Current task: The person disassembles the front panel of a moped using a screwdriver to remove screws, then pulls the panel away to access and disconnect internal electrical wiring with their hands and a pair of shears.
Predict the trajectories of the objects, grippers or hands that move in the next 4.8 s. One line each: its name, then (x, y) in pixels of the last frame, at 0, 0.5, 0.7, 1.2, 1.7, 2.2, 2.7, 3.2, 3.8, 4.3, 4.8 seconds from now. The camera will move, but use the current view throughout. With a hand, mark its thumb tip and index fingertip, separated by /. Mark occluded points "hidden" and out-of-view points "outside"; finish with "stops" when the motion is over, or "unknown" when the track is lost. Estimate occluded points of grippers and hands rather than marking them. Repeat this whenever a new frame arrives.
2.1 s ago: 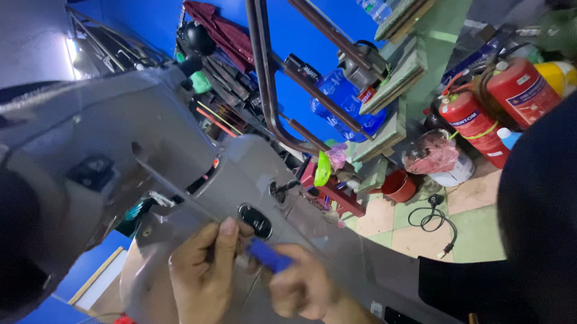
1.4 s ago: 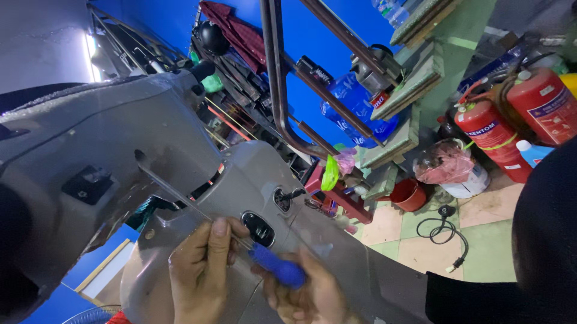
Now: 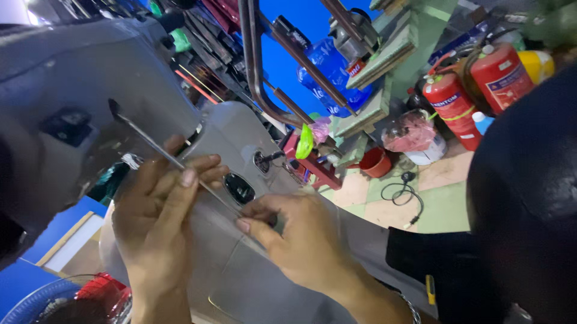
blue-handled screwdriver: (203, 184) (301, 299) outside outside outside outside (83, 235) (164, 209) (567, 79) outside outside
left hand: (189, 173)/(180, 141) (222, 201)/(230, 201) (283, 243)/(287, 237) (236, 313)/(241, 295) outside outside (77, 283)/(92, 280) (163, 154)/(172, 156) (410, 41)/(444, 51) outside outside
right hand: (243, 225)/(247, 216) (310, 321)/(318, 312) outside outside outside outside (72, 246)/(76, 258) (138, 76)/(158, 116) (542, 68)/(473, 116) outside outside

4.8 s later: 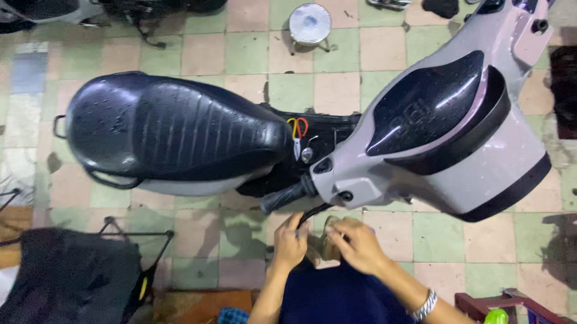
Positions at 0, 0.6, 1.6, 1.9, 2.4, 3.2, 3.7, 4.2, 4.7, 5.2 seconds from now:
blue-handled screwdriver: (328, 238) (336, 204) (337, 167) (335, 163) (336, 185) (351, 175) (349, 184) (359, 178) (363, 175) (370, 173)
grey moped handlebar assembly: (442, 126) (442, 126) (442, 126) (321, 129) (404, 158) (421, 134) stops
left hand: (305, 223)/(303, 213) (292, 218)/(296, 204) (334, 174)/(337, 162) (319, 179)/(310, 169) (333, 235)/(318, 234) (320, 193)/(328, 186) (323, 192)/(332, 189) (339, 184)/(352, 181) (342, 181)/(356, 178) (349, 179)/(361, 177)
right hand: (331, 236)/(331, 231) (336, 194)/(326, 196) (344, 187)/(339, 178) (340, 188)/(337, 176) (335, 202)/(333, 191) (330, 195)/(337, 184) (340, 185)/(348, 174) (351, 177)/(357, 169) (356, 175)/(363, 167) (358, 174)/(366, 165)

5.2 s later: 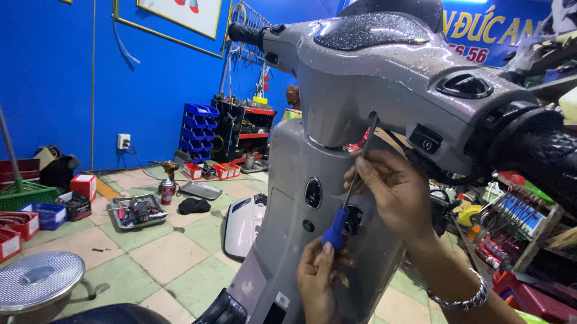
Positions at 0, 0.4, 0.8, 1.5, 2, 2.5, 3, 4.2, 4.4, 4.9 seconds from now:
blue-handled screwdriver: (353, 184) (356, 186) (353, 187) (364, 192) (376, 252) (368, 258) (359, 201) (353, 178) (351, 181) (354, 178)
keys with red keychain: (352, 225) (352, 225) hidden hidden (327, 227) (272, 297) outside hidden hidden hidden
left hand: (328, 245)/(330, 236) (331, 244)/(333, 236) (333, 250)/(323, 237) (359, 251)/(327, 239) (343, 223)/(329, 227) outside (348, 284)/(335, 260) (331, 231)/(331, 217) stops
right hand: (363, 165)/(354, 156) (365, 166)/(357, 158) (361, 166)/(353, 159) (370, 165)/(363, 161) (379, 236)/(375, 231) (370, 245)/(364, 240) (360, 198)/(354, 189) (362, 157)/(355, 144) (361, 158)/(354, 145) (363, 157)/(356, 149)

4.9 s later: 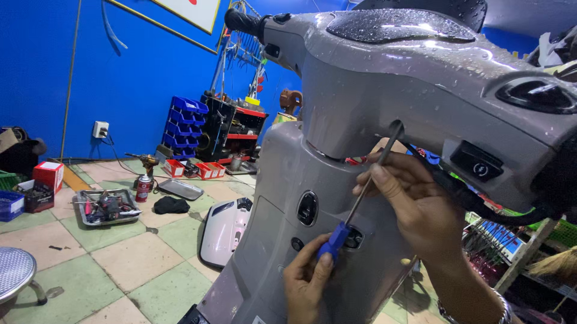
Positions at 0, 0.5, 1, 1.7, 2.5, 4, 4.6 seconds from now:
blue-handled screwdriver: (362, 193) (363, 196) (369, 199) (367, 201) (345, 185) (356, 187) (353, 192)
left hand: (330, 254)/(330, 237) (330, 256)/(330, 241) (345, 262)/(339, 243) (341, 268)/(338, 250) (322, 228)/(315, 214) (339, 234)/(326, 219) (338, 241)/(325, 226)
right hand: (380, 172)/(370, 161) (379, 176)/(370, 163) (387, 174)/(374, 161) (383, 176)/(373, 162) (369, 160)/(359, 147) (376, 159)/(363, 150) (375, 159)/(359, 149)

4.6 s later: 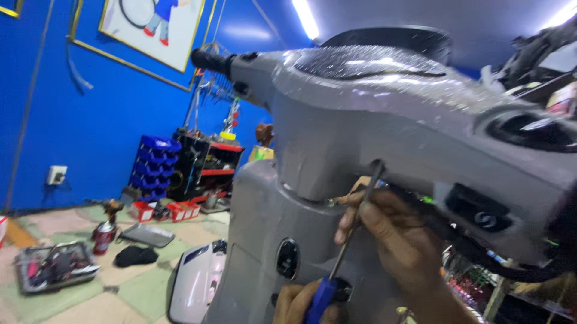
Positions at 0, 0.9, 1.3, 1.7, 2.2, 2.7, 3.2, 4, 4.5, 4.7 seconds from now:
blue-handled screwdriver: (346, 245) (353, 244) (350, 242) (346, 242) (358, 243) (338, 239) (348, 241) (354, 242) (340, 258) (341, 255)
left hand: (333, 302)/(317, 283) (339, 296)/(327, 288) (337, 296)/(325, 286) (326, 294)/(320, 283) (339, 290)/(339, 280) (323, 283)/(310, 273) (336, 284)/(317, 271) (356, 254)/(350, 241) (350, 233)/(338, 227) (363, 242)/(345, 246)
right hand: (369, 211)/(350, 199) (378, 211)/(353, 207) (378, 209)/(352, 204) (367, 212)/(353, 203) (379, 209)/(362, 201) (371, 202)/(350, 197) (375, 205)/(356, 196) (365, 203)/(353, 195) (332, 292)/(314, 278) (352, 294)/(322, 283)

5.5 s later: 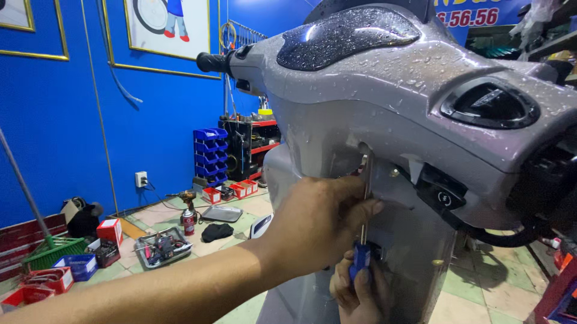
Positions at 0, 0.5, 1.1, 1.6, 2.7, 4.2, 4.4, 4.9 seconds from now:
blue-handled screwdriver: (364, 221) (366, 224) (364, 228) (353, 221) (369, 228) (360, 235) stops
left hand: (375, 207)/(364, 211) (379, 209)/(366, 215) (378, 210)/(374, 207) (371, 204)/(357, 212) (386, 207)/(376, 206) (380, 210)/(364, 216) stops
right hand: (366, 274)/(347, 254) (373, 275)/(348, 260) (368, 276)/(340, 266) (347, 264)/(330, 254) (385, 269)/(356, 272) (367, 275)/(338, 282) (364, 269)/(348, 292) (367, 275)/(338, 274)

